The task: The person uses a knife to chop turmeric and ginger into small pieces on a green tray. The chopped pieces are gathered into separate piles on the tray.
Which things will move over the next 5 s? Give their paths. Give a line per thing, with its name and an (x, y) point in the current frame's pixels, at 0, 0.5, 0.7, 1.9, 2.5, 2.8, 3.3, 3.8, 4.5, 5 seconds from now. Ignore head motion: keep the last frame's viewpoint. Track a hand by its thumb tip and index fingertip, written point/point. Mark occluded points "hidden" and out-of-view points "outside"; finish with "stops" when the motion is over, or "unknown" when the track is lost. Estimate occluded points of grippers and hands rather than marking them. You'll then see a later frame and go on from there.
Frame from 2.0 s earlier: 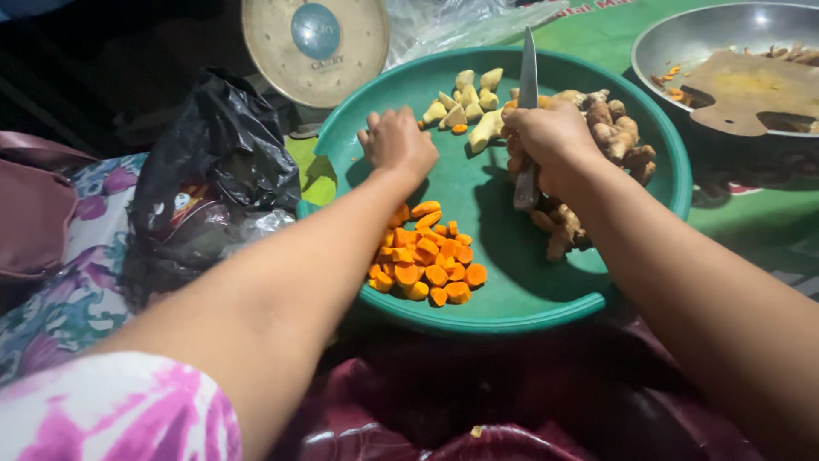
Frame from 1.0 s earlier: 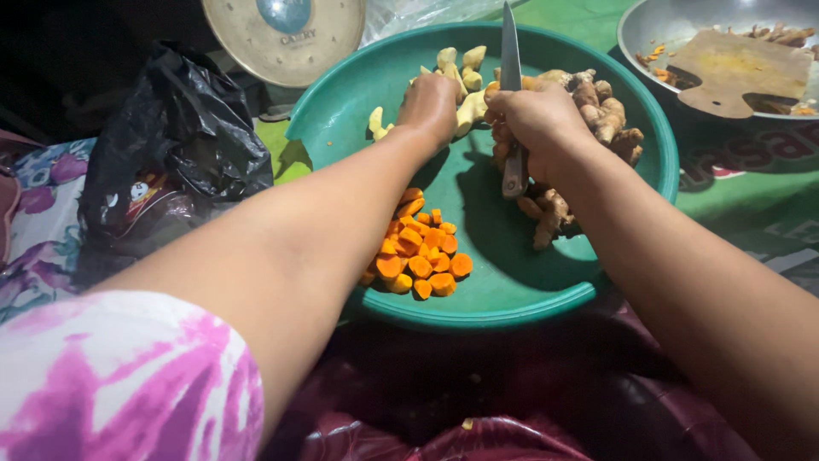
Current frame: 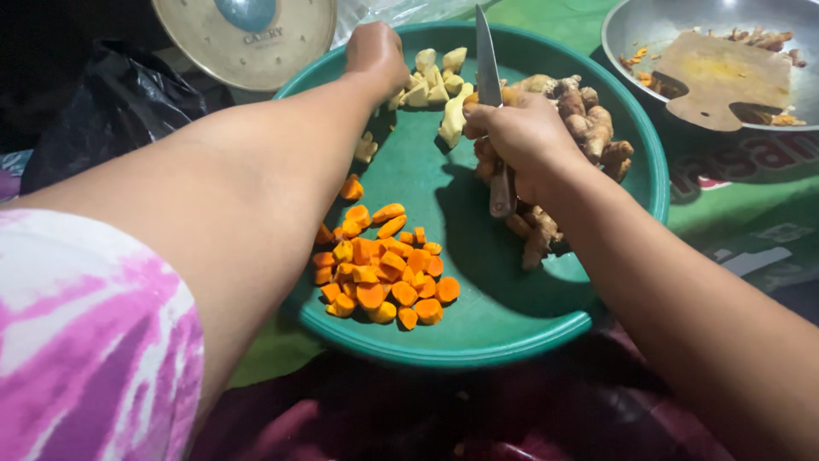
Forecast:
small kitchen knife: (493, 110) (492, 112) (490, 112) (497, 110) (503, 157) (476, 275) (575, 208) (592, 113) (565, 68) (398, 181)
round green plastic tray: (466, 190) (466, 190) (466, 190) (466, 190) (466, 190) (465, 192) (459, 200) (433, 218) (456, 223) (461, 272)
large peeled ginger root: (454, 117) (454, 117) (454, 117) (462, 109) (341, 85) (327, 105) (296, 146) (266, 201) (299, 302) (352, 287)
left hand: (394, 66)/(395, 60) (401, 74)/(393, 63) (389, 57)/(385, 53) (468, 125)/(463, 87) (346, 96)/(340, 77) (309, 108)/(303, 87) (280, 140)/(257, 126) (258, 203)/(233, 179) (304, 313)/(273, 292) (363, 305)/(309, 247)
right hand: (466, 109)/(468, 121) (467, 114)/(468, 121) (467, 115)/(469, 128) (474, 107)/(474, 126) (457, 133)/(458, 152) (462, 338)/(483, 309) (567, 260)/(573, 228) (589, 158)/(596, 126) (566, 90)/(588, 78) (376, 201)/(384, 193)

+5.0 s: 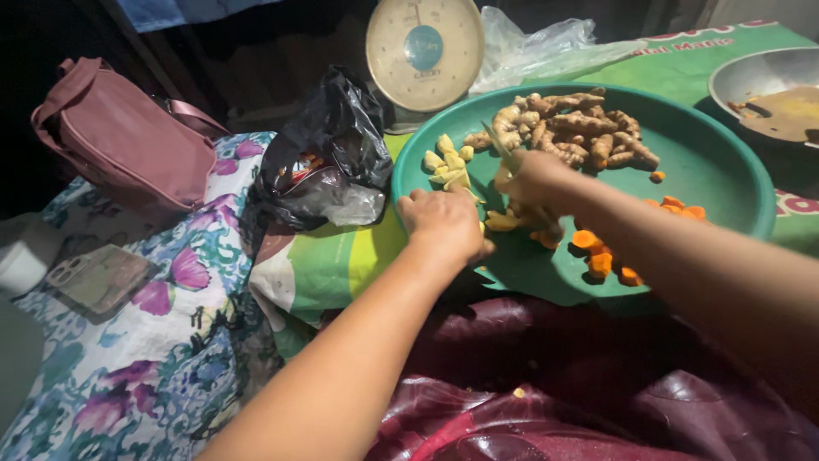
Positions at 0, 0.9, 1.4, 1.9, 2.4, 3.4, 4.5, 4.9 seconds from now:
small kitchen knife: (517, 177) (572, 212) (543, 219) (531, 201) (539, 145) (493, 162) (549, 168) (556, 148)
round green plastic tray: (581, 192) (585, 172) stops
large peeled ginger root: (479, 230) (438, 169) (438, 165) (457, 161) (479, 143) (466, 165) (473, 147) (478, 148)
left hand: (480, 252)/(448, 204) (440, 171)/(450, 167) (441, 163)/(443, 158) (464, 176)/(443, 149) (480, 142)/(482, 142) (490, 169)/(482, 163) (476, 139)/(474, 141) (475, 141)/(477, 145)
right hand: (497, 188)/(502, 186) (548, 206)/(550, 200) (519, 206)/(520, 206) (508, 204)/(506, 199) (527, 110)/(516, 130) (486, 152)/(496, 160) (520, 149)/(505, 156) (554, 120)/(542, 137)

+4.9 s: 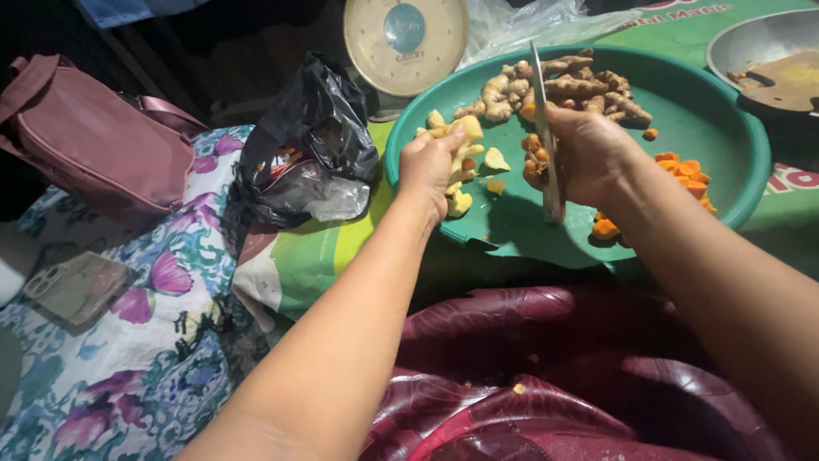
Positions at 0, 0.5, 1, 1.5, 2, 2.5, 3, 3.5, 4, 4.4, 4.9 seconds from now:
small kitchen knife: (545, 132) (506, 158) (489, 143) (490, 142) (487, 133) (495, 141) (511, 149) (500, 156) (500, 156) (511, 153) (530, 143)
large peeled ginger root: (465, 136) (469, 147) (467, 146) (468, 146) (472, 146) (484, 150) (490, 153) (476, 151) (486, 160) (480, 152) (459, 139)
left hand: (461, 129)/(463, 133) (472, 136)/(470, 141) (484, 141)/(472, 140) (486, 137)/(478, 148) (488, 152)/(472, 139) (482, 165)/(473, 136) (495, 163)/(484, 137) (483, 159)/(469, 136) (488, 164)/(481, 145) (500, 161)/(486, 138) (477, 149)/(457, 124)
right hand: (542, 102)/(531, 121) (491, 145)/(487, 124) (483, 137)/(479, 137) (486, 136)/(486, 143) (488, 129)/(486, 135) (488, 119)/(481, 146) (506, 120)/(505, 160) (499, 140)/(493, 157) (497, 126)/(500, 171) (506, 118)/(506, 150) (529, 108)/(517, 136)

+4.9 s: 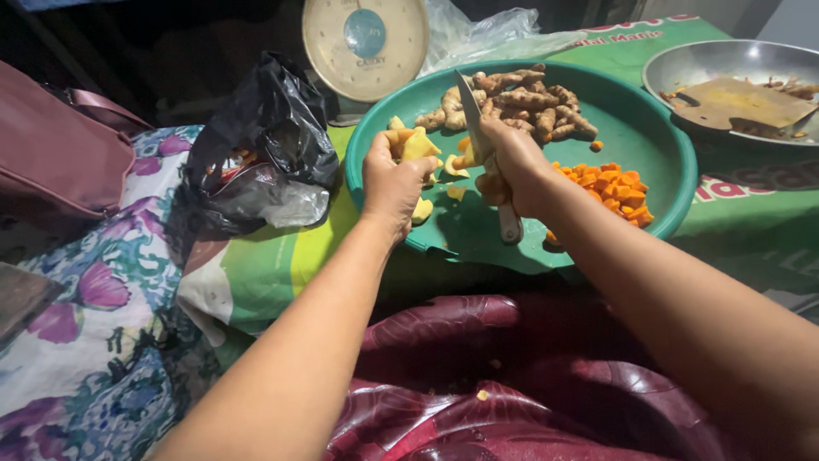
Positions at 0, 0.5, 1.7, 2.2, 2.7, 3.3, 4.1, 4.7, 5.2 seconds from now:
small kitchen knife: (486, 154) (484, 145) (448, 135) (443, 135) (448, 139) (452, 138) (454, 169) (452, 158) (467, 162)
large peeled ginger root: (418, 147) (417, 144) (431, 160) (425, 158) (428, 157) (435, 158) (410, 146) (432, 156) (435, 154)
left hand: (436, 158)/(416, 133) (434, 145)/(418, 134) (447, 167)/(440, 148) (438, 164)/(433, 148) (443, 155)/(435, 147) (447, 155)/(434, 148) (397, 127)/(401, 141) (416, 136)/(432, 148) (451, 147)/(444, 154)
right hand: (485, 120)/(474, 147) (468, 111)/(467, 146) (443, 128)/(433, 124) (440, 125)/(434, 137) (448, 128)/(439, 145) (449, 119)/(437, 145) (441, 149)/(429, 125) (440, 133)/(427, 144) (455, 120)/(450, 156)

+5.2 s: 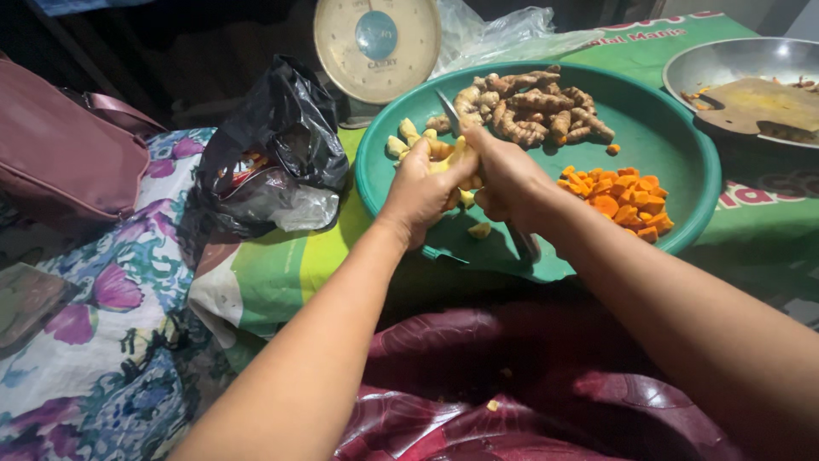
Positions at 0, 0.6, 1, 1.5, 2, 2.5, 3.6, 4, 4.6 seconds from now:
small kitchen knife: (481, 166) (487, 190) (481, 193) (464, 171) (467, 167) (457, 155) (462, 180) (462, 168) (488, 182)
large peeled ginger root: (448, 159) (431, 151) (421, 153) (423, 146) (424, 144) (423, 151) (423, 156) (440, 170) (454, 171)
left hand: (464, 151)/(458, 158) (431, 150)/(426, 143) (437, 155)/(425, 142) (429, 141)/(414, 139) (431, 136)/(425, 143) (434, 159)/(436, 142) (420, 146)/(437, 160) (445, 153)/(449, 174) (443, 147)/(457, 171)
right hand: (469, 124)/(463, 161) (467, 147)/(476, 175) (449, 151)/(445, 138) (448, 148)/(448, 101) (447, 143)/(441, 121) (444, 134)/(449, 135) (434, 152)/(433, 130) (440, 150)/(445, 156) (456, 128)/(453, 160)

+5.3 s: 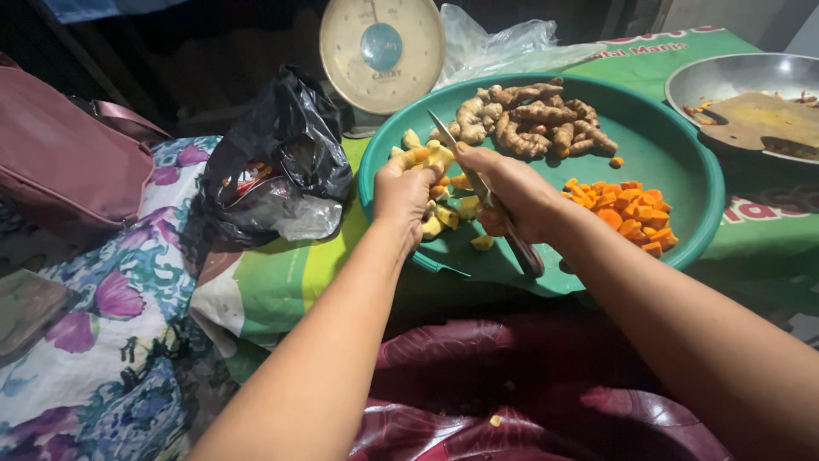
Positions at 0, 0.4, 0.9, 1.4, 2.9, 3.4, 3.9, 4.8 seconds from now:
small kitchen knife: (484, 192) (479, 190) (473, 182) (466, 172) (512, 173) (518, 183) (512, 188) (501, 183)
large peeled ginger root: (436, 159) (434, 153) (433, 160) (437, 175) (418, 165) hidden hidden hidden
small peeled ginger chunk: hidden hidden hidden hidden (415, 140) (415, 140) (435, 145) (428, 146)
left hand: (441, 165)/(437, 157) (439, 156)/(436, 154) (439, 175)/(444, 161) (455, 178)/(458, 175) (415, 173)/(417, 156) (436, 175)/(428, 162) (423, 158)/(425, 148) (426, 152)/(426, 140)
right hand: (462, 150)/(464, 175) (449, 159)/(442, 135) (446, 149)/(446, 154) (449, 148)/(453, 170) (516, 112)/(483, 156) (496, 155)/(495, 167) (488, 182)/(490, 185) (496, 146)/(476, 165)

